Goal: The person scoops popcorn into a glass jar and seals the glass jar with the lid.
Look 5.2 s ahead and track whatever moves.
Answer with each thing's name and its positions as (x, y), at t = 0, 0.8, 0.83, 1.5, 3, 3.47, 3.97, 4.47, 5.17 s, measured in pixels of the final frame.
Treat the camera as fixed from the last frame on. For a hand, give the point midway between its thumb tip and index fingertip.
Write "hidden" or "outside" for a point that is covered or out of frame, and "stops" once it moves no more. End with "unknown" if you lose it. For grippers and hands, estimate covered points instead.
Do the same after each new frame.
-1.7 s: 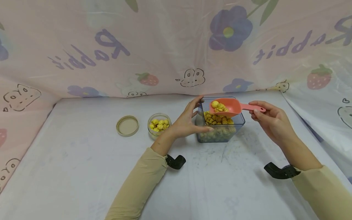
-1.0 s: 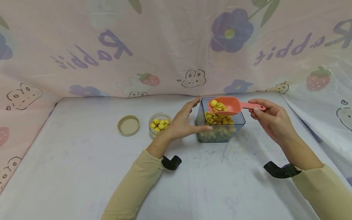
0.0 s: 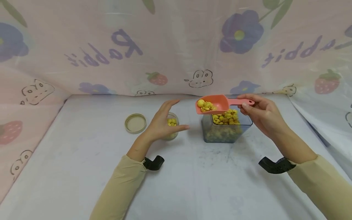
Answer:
pink plastic scoop: (218, 104) (198, 104) (197, 104) (186, 106) (184, 111) (187, 108) (194, 104) (201, 102) (216, 104)
scoopful of yellow popcorn: (206, 106) (185, 106) (185, 107) (175, 110) hidden hidden hidden hidden hidden
left hand: (186, 113) (170, 120) (169, 120) (167, 122) stops
right hand: (242, 102) (219, 100) (218, 100) (205, 101) (204, 103) (208, 102) (217, 101) (227, 100) (243, 103)

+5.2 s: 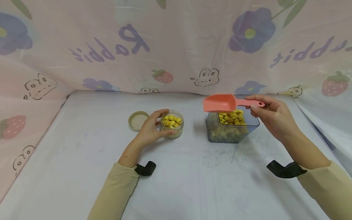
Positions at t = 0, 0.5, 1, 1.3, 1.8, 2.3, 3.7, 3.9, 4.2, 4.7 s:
pink plastic scoop: (223, 103) (232, 105) (239, 107) (238, 110) (235, 112) (233, 115) (232, 117) stops
right hand: (252, 103) (261, 106) (268, 108) (266, 110) (260, 110) (257, 111) (263, 110) (265, 110) (268, 110) (274, 110)

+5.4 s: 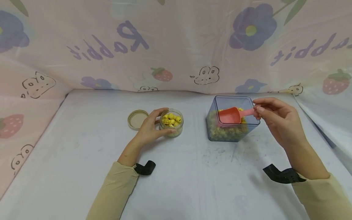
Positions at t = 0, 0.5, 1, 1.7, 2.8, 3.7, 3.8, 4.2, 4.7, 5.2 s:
right hand: (259, 107) (238, 112) (218, 114) (199, 113) (184, 116) (180, 119) stops

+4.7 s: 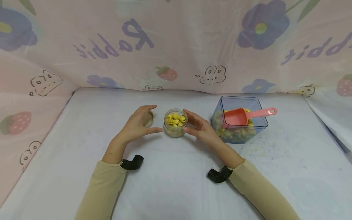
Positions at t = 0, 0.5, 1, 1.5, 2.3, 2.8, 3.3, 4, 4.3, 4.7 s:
beige round jar lid: (147, 119) (144, 119) (144, 119) (144, 119) (152, 117) (151, 117) (151, 117) (154, 114) (156, 113) (160, 112)
left hand: (160, 118) (149, 118) (144, 117) (143, 119) (152, 118) (152, 118) (152, 117) (154, 115) (157, 114) (161, 114)

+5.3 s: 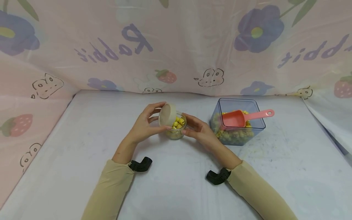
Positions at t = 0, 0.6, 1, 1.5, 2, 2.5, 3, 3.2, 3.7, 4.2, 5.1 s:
beige round jar lid: (168, 116) (171, 116) (173, 118) stops
left hand: (168, 116) (172, 116) (173, 118) (175, 119) unknown

